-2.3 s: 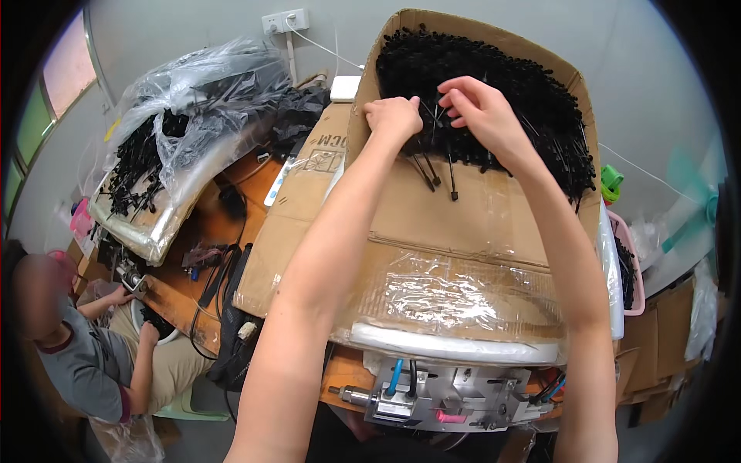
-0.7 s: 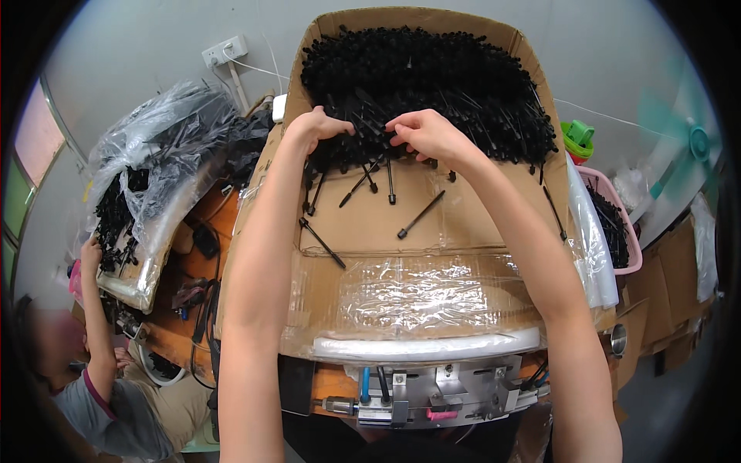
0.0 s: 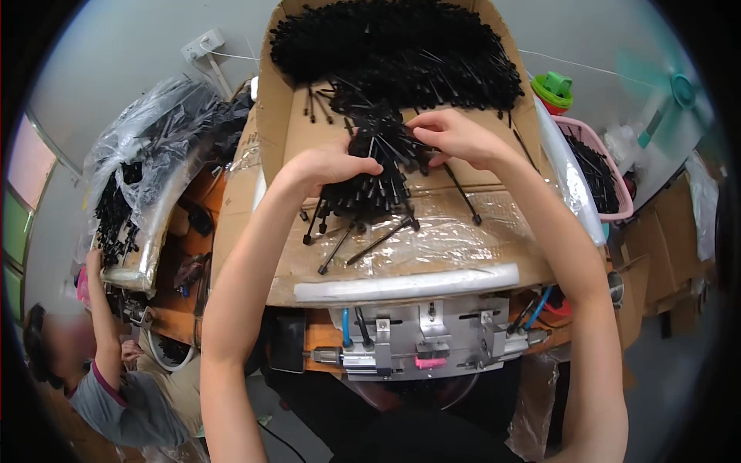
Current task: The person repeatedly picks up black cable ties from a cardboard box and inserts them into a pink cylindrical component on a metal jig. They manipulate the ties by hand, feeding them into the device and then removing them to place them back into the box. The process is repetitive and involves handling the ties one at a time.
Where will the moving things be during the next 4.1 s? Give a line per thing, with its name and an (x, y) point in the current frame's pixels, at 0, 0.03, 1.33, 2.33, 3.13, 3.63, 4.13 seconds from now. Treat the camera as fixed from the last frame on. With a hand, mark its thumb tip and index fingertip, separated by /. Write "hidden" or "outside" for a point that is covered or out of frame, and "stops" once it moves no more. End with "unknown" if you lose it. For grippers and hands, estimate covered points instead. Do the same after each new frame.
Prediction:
bunch of black plastic ties: (370, 162) (376, 165) (394, 182) stops
black plastic tie: hidden hidden (277, 209) (434, 339) hidden hidden hidden
black plastic tie: hidden hidden (403, 279) (586, 315) (435, 357) hidden hidden
black plastic tie: hidden hidden (339, 247) (339, 247) (358, 249) (403, 300) (438, 340)
black plastic tie: hidden hidden hidden hidden hidden (502, 247) (568, 284)
left hand: (375, 169)/(357, 133) (385, 173)/(362, 134) (276, 249)/(277, 236) (422, 387)/(434, 354) (328, 266)/(331, 255) (394, 378)/(391, 346) (435, 385)/(439, 354)
right hand: (411, 128)/(404, 128) (420, 134)/(413, 132) (425, 249)/(411, 250) (582, 354)/(587, 321) (437, 388)/(434, 361) (505, 243)/(491, 234) (576, 331)/(572, 303)

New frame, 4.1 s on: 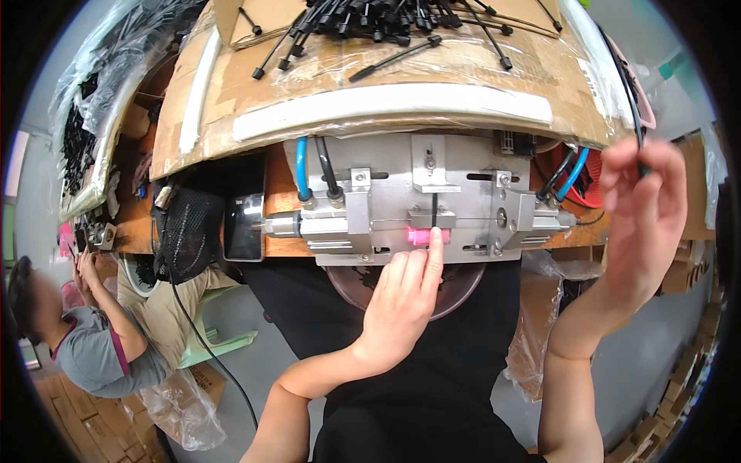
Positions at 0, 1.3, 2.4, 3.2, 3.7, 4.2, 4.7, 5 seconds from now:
black plastic tie: (276, 50) (433, 212) hidden hidden hidden hidden hidden hidden
black plastic tie: hidden (612, 78) (436, 236) hidden hidden hidden hidden hidden
black plastic tie: hidden (293, 56) (236, 126) (429, 216) hidden hidden hidden hidden
black plastic tie: (396, 58) (396, 58) (396, 58) (397, 33) (432, 239) (428, 238) hidden hidden
black plastic tie: hidden hidden hidden hidden hidden (259, 69) (429, 212) (425, 213)
black plastic tie: (489, 37) (489, 37) (489, 37) (489, 37) (489, 37) (489, 37) (557, 39) (500, 260)
left hand: (430, 278)/(437, 230) (421, 278)/(432, 228) (269, 184)/(224, 115) (419, 284)/(432, 237) (305, 96)/(305, 75) (259, 153)/(256, 107) (436, 282)/(433, 229) (430, 283)/(430, 227)
right hand: (653, 178)/(636, 140) (620, 77)/(601, 47) (428, 285)/(434, 246) (439, 38)/(440, 28) (447, 290)/(453, 262) (461, 242)/(467, 201) (566, 70)/(556, 56) (483, 267)/(496, 233)

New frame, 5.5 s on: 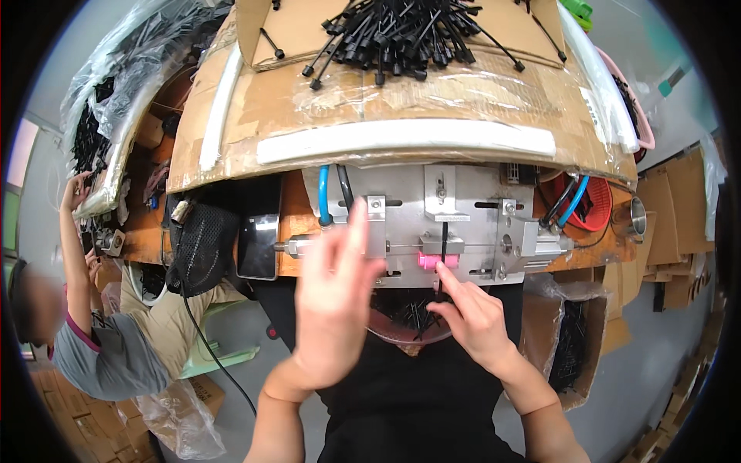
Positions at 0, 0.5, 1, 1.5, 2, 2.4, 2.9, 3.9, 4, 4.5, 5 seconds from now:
black plastic tie: (328, 61) (313, 54) (445, 235) hidden hidden hidden hidden hidden hidden hidden hidden
black plastic tie: (498, 46) (501, 43) (633, 136) (446, 254) hidden hidden hidden hidden hidden hidden hidden
black plastic tie: (323, 51) (323, 51) (323, 51) (323, 51) (305, 57) (281, 81) (443, 235) hidden hidden hidden hidden
black plastic tie: (548, 37) (548, 37) (548, 37) (548, 37) (548, 37) (533, 39) (621, 138) (438, 270) hidden hidden hidden
black plastic tie: hidden hidden hidden hidden hidden hidden hidden hidden hidden (370, 34) (441, 236)
black plastic tie: hidden hidden hidden hidden hidden hidden hidden hidden hidden (496, 29) (621, 141)
left hand: (363, 262)/(368, 200) (300, 120)/(307, 83) (434, 299)/(446, 256) (410, 305)/(408, 251) (289, 91)/(293, 72) (283, 139)/(279, 122) (428, 300)/(444, 255) (373, 260)/(388, 197) (355, 149)/(371, 100) (332, 45)/(341, 34) (435, 304)/(444, 260)
right hand: (432, 305)/(439, 262) (519, 60)/(524, 50) (618, 168)/(618, 147) (437, 304)/(446, 264) (518, 167)/(523, 134) (553, 56)/(563, 56) (641, 184)/(629, 160) (456, 286)/(459, 243) (470, 196)/(470, 155) (533, 30)/(514, 21) (675, 206)/(650, 160)

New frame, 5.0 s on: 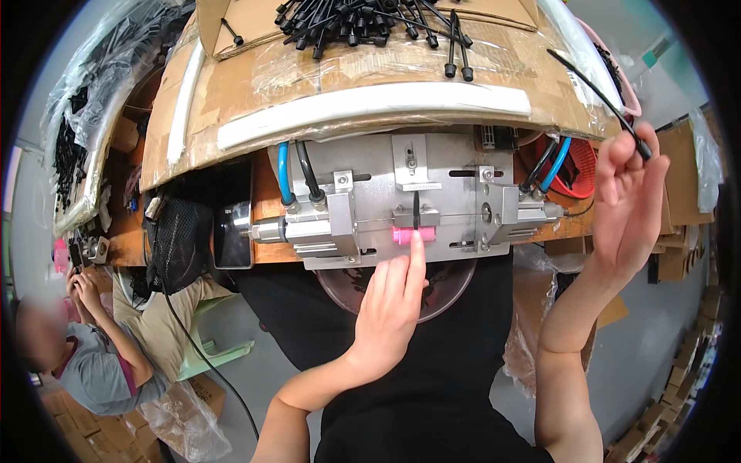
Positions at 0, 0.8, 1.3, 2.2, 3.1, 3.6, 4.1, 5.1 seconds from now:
black plastic tie: (600, 98) (415, 227) hidden hidden hidden hidden hidden hidden
black plastic tie: hidden hidden hidden hidden (411, 216) (441, 254) (418, 210) hidden
black plastic tie: hidden hidden hidden (379, 16) (445, 173) hidden hidden hidden
left hand: (415, 283)/(419, 236) (376, 283)/(368, 219) (410, 29)/(412, 24) (321, 102)/(338, 80) (399, 282)/(407, 237) (402, 332)/(423, 285) (418, 275)/(418, 231) (299, 14)/(310, 2)
right hand: (666, 167)/(634, 118) (413, 282)/(414, 238) (533, 137)/(534, 119) (364, 27)/(367, 35) (432, 168)/(419, 172) (433, 262)/(431, 257) (535, 203)/(516, 200) (478, 29)/(458, 12)

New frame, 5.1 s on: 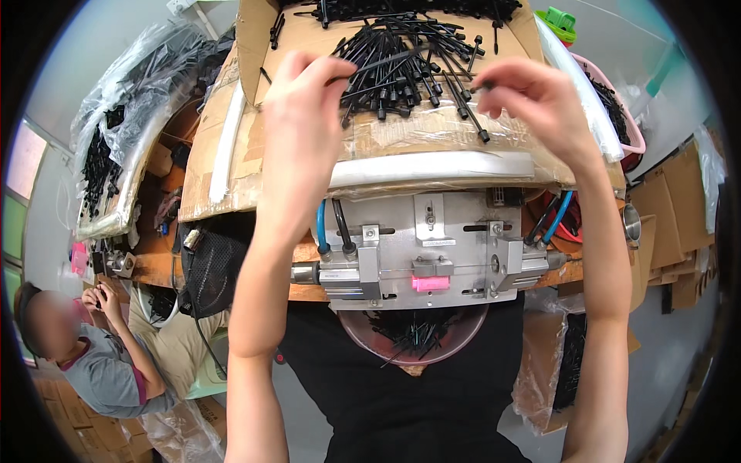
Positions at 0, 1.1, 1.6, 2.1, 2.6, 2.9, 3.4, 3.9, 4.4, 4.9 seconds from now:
black plastic tie: (382, 61) (434, 284) hidden hidden hidden hidden hidden hidden hidden hidden
black plastic tie: (477, 88) (455, 279) (436, 281) hidden hidden hidden hidden hidden hidden hidden
black plastic tie: hidden hidden hidden (389, 160) (431, 265) (436, 260) hidden hidden hidden hidden
black plastic tie: (472, 116) (472, 116) (472, 116) (459, 114) (562, 114) (581, 175) (435, 274) hidden hidden hidden
black plastic tie: hidden hidden hidden hidden hidden hidden hidden hidden (363, 121) (291, 124)
black plastic tie: hidden hidden hidden hidden (438, 102) (438, 102) (438, 102) (438, 102) (581, 139) hidden
left hand: (339, 79)/(349, 69) (410, 325)/(408, 274) (381, 201)/(394, 153) (387, 173)/(387, 158) (420, 331)/(432, 286) (421, 324)/(436, 278) (373, 326)/(376, 278) (367, 109)/(374, 92) (341, 142)/(356, 127) (300, 184)/(304, 159)
right hand: (491, 97)/(475, 81) (449, 321)/(457, 286) (440, 320)/(442, 279) (474, 130)/(489, 116) (584, 149)/(568, 126) (571, 245)/(577, 225) (429, 322)/(434, 281) (457, 126)/(480, 120) (576, 161)/(575, 152) (570, 58)/(566, 50)

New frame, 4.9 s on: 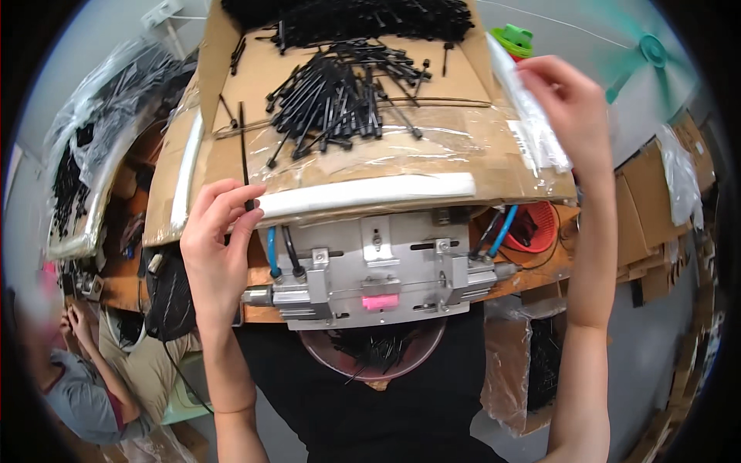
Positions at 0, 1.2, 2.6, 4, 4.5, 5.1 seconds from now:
black plastic tie: (244, 153) (389, 278) hidden hidden hidden hidden
black plastic tie: hidden hidden hidden hidden (493, 179) (398, 289)
left hand: (254, 210)/(256, 187) (380, 339)/(390, 296) (366, 338)/(364, 295) (381, 338)/(373, 289) (381, 328)/(388, 287) (299, 237)/(323, 191)
right hand: (520, 74)/(517, 66) (628, 194)/(599, 145) (458, 120)/(451, 108) (370, 142)/(378, 131) (475, 254)/(481, 224) (396, 336)/(401, 303)

